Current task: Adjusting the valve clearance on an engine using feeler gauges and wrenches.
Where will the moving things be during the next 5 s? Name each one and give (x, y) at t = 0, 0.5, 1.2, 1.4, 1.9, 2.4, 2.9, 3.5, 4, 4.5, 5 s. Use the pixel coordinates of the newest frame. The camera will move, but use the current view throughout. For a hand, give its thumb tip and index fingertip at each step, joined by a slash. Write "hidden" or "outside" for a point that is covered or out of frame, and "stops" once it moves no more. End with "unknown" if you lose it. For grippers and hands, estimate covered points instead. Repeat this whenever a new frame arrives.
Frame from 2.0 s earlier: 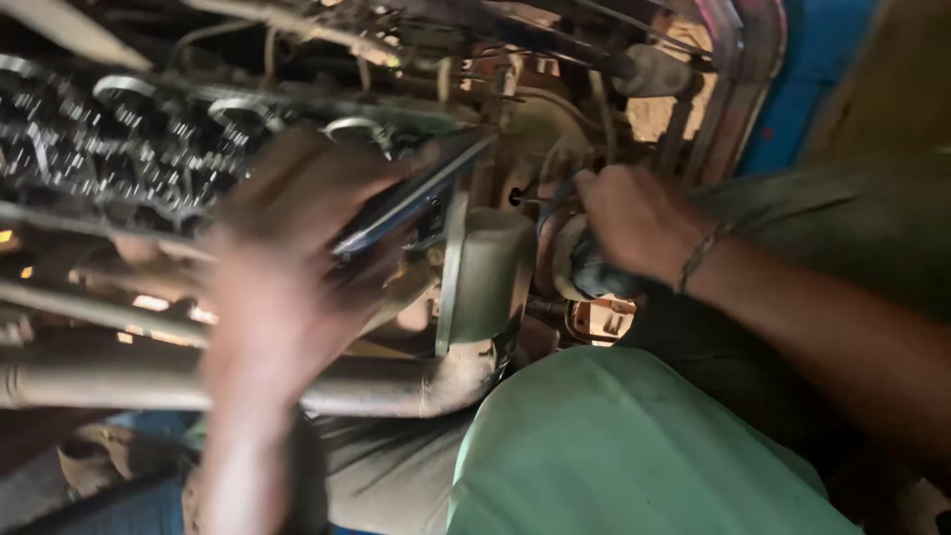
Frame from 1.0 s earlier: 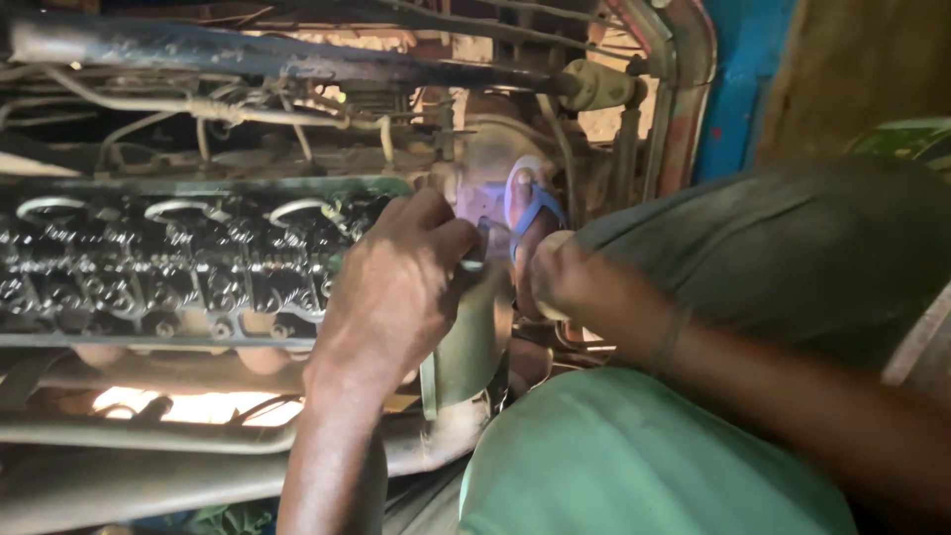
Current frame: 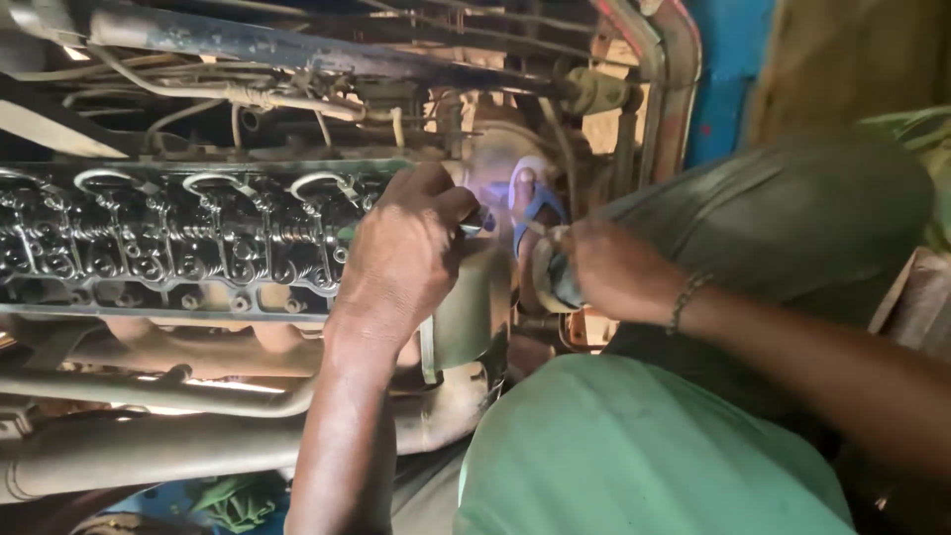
black keypad mobile phone: (470, 224) (463, 220) (442, 251) (391, 358) (311, 439) (251, 467) outside (355, 511) (350, 525) stops
long metal screwdriver: (541, 230) (543, 274) (571, 239) (578, 229) (716, 249) (730, 297) hidden hidden hidden hidden hidden
left hand: (483, 241)/(469, 215) (454, 232)/(471, 195) (429, 292)/(448, 246) (385, 422)/(384, 372) (362, 457)/(310, 453) (284, 464)/(238, 482) outside (369, 508)/(361, 518) (262, 528)/outside (199, 406)/(151, 445) (209, 397)/(162, 438)
right hand: (576, 263)/(575, 248) (560, 319)/(559, 310) (561, 267)/(561, 246) (605, 249)/(593, 242) (647, 256)/(663, 251) (655, 288)/(663, 282) (648, 290)/(648, 276) (642, 256)/(645, 243) (658, 281)/(658, 272) (659, 273)/(667, 267) (651, 294)/(659, 287)

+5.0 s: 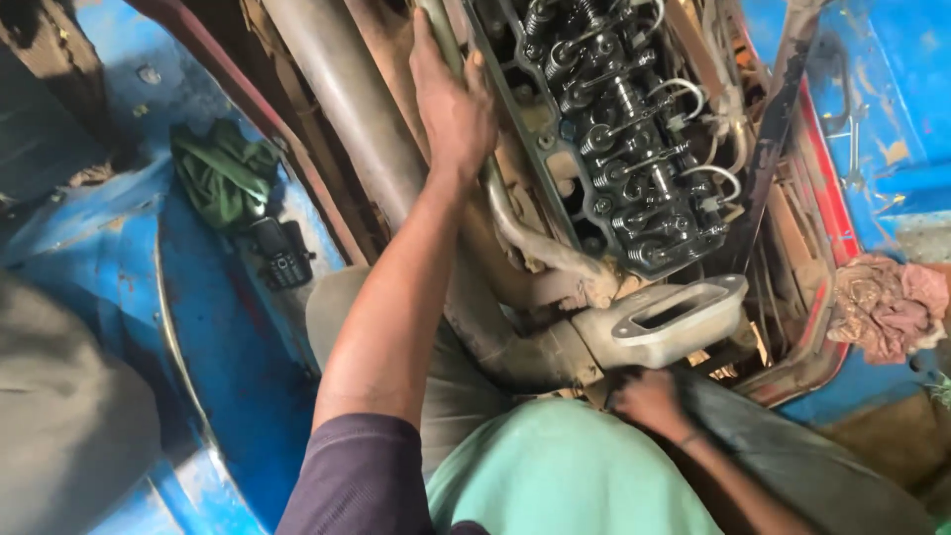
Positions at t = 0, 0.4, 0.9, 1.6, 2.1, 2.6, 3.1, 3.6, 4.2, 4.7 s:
long metal screwdriver: hidden hidden (642, 385) (648, 383) (652, 381) (624, 391) (633, 351) hidden hidden hidden
left hand: (474, 65)/(413, 18) (476, 62)/(416, 10) (482, 64)/(421, 16) (474, 57)/(413, 6) (472, 56)/(412, 9) (459, 66)/(429, 6) (441, 35)/outside (489, 54)/outside (470, 61)/(409, 13) (471, 67)/(413, 16)
right hand: (642, 393)/(645, 395) (630, 389)/(630, 391) (638, 384)/(636, 396) (652, 378)/(656, 374) (655, 400)/(653, 386) (619, 403)/(612, 396) (625, 373)/(622, 372) (569, 388)/(572, 385) (651, 377)/(652, 373) (645, 380)/(647, 381)

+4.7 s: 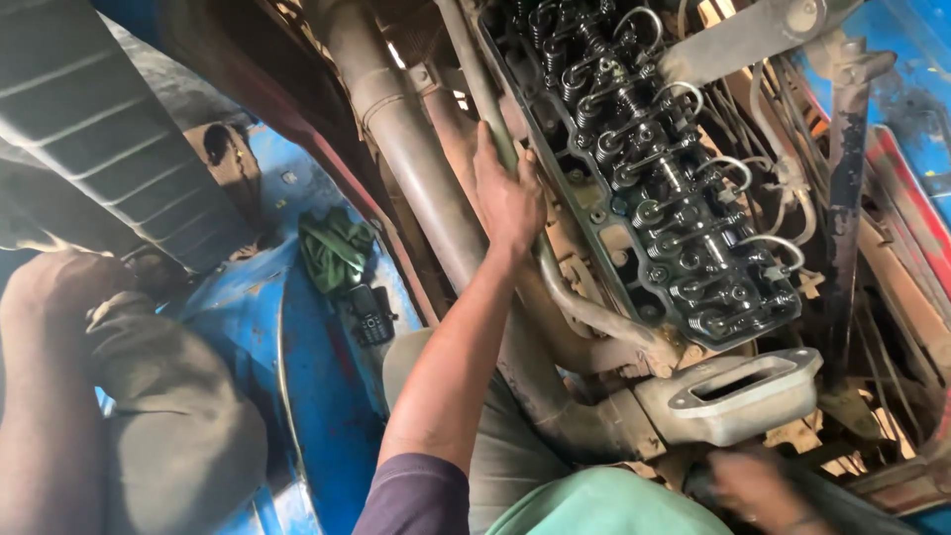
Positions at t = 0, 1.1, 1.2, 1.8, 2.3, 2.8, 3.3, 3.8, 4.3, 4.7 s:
long metal screwdriver: hidden hidden hidden (824, 487) (860, 470) (793, 500) (849, 477) (806, 492) (763, 506) hidden
left hand: (525, 156)/(478, 122) (522, 153)/(474, 122) (521, 152)/(473, 121) (519, 151)/(469, 121) (518, 153)/(469, 121) (514, 155)/(468, 124) (520, 154)/(473, 123) (517, 152)/(471, 122) (519, 154)/(472, 122) (536, 155)/(539, 103)
right hand: (731, 452)/(735, 453) (716, 454)/(723, 458) (709, 449)/(717, 454) (757, 440)/(771, 462) (787, 431)/(791, 435) (733, 448)/(736, 453) (779, 436)/(777, 439) (721, 452)/(721, 459) (724, 442)/(727, 454) (785, 449)/(781, 438)

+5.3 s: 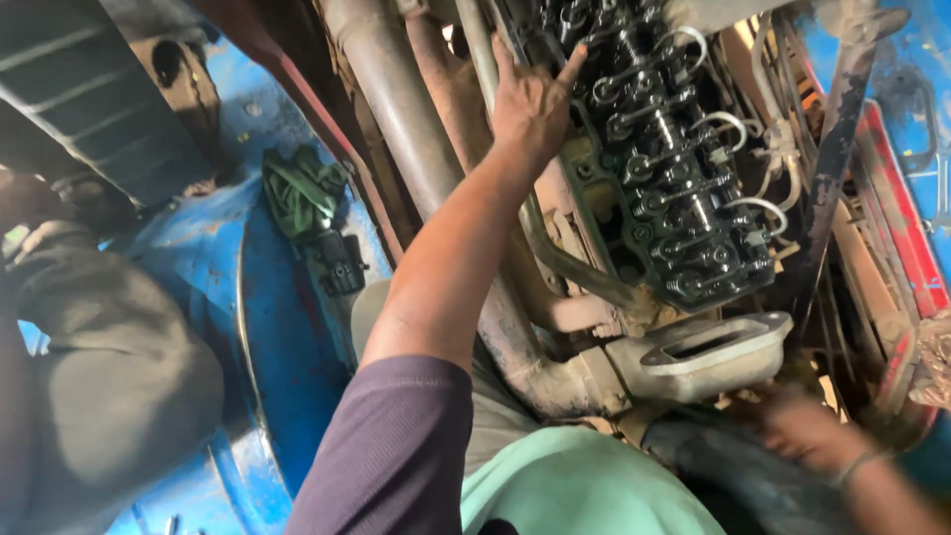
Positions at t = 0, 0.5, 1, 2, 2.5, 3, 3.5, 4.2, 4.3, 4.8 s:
long metal screwdriver: hidden hidden hidden hidden (788, 432) (808, 419) hidden hidden hidden hidden
right hand: (735, 407)/(727, 399) (699, 414)/(701, 408) (673, 427)/(672, 421) (718, 413)/(711, 413) (729, 394)/(734, 402) (746, 387)/(750, 399) (691, 402)/(692, 413) (719, 411)/(715, 399) (742, 407)/(733, 397) (671, 428)/(669, 415)

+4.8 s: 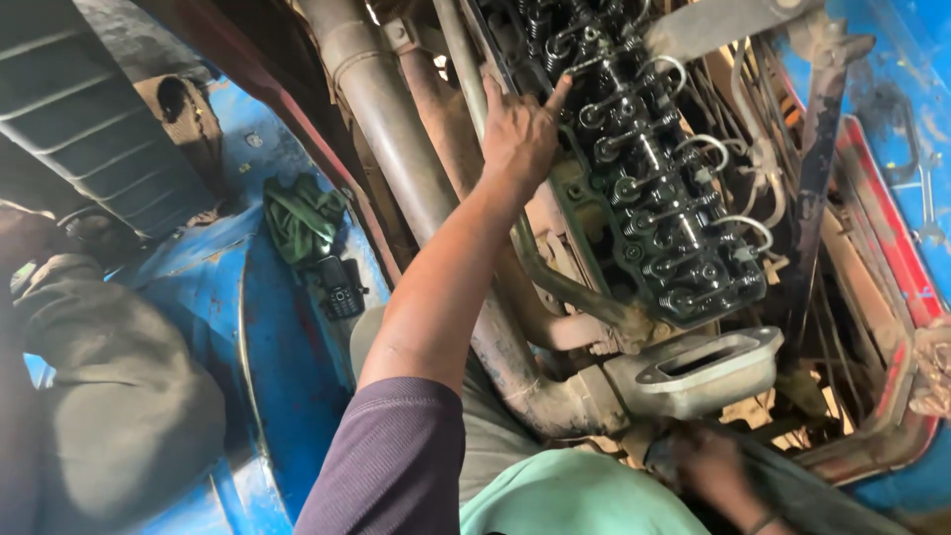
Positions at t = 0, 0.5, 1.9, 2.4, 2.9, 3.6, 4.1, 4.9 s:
right hand: (677, 442)/(675, 429) (745, 431)/(736, 421) (751, 393)/(748, 399) (735, 410)/(730, 412) (681, 441)/(683, 443) (717, 434)/(715, 422) (731, 417)/(730, 405) (662, 443)/(672, 440)

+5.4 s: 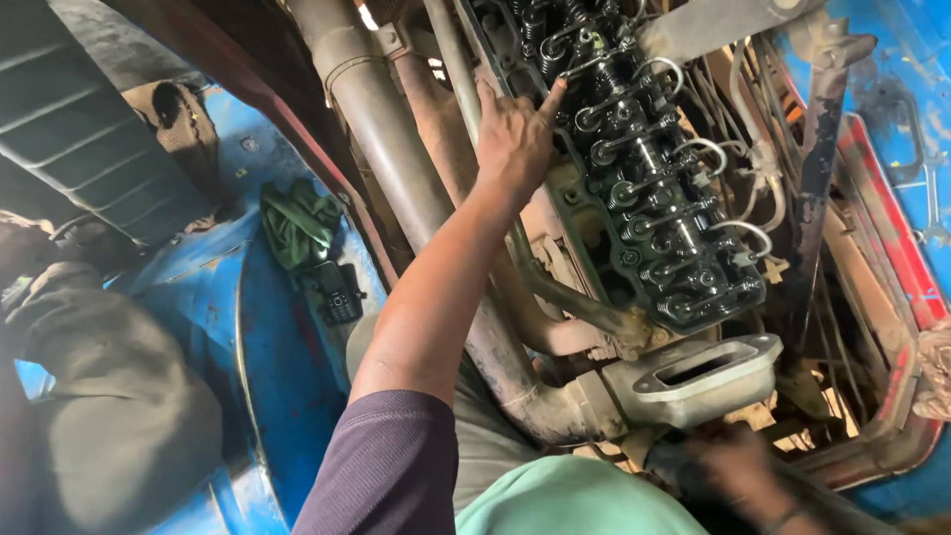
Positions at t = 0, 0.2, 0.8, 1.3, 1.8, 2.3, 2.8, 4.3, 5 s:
right hand: (690, 440)/(700, 432) (660, 462)/(666, 447) (675, 467)/(683, 458) (708, 437)/(711, 408) (750, 411)/(748, 409) (751, 412)/(746, 410) (685, 426)/(697, 424) (771, 418)/(739, 398) (748, 402)/(740, 392)

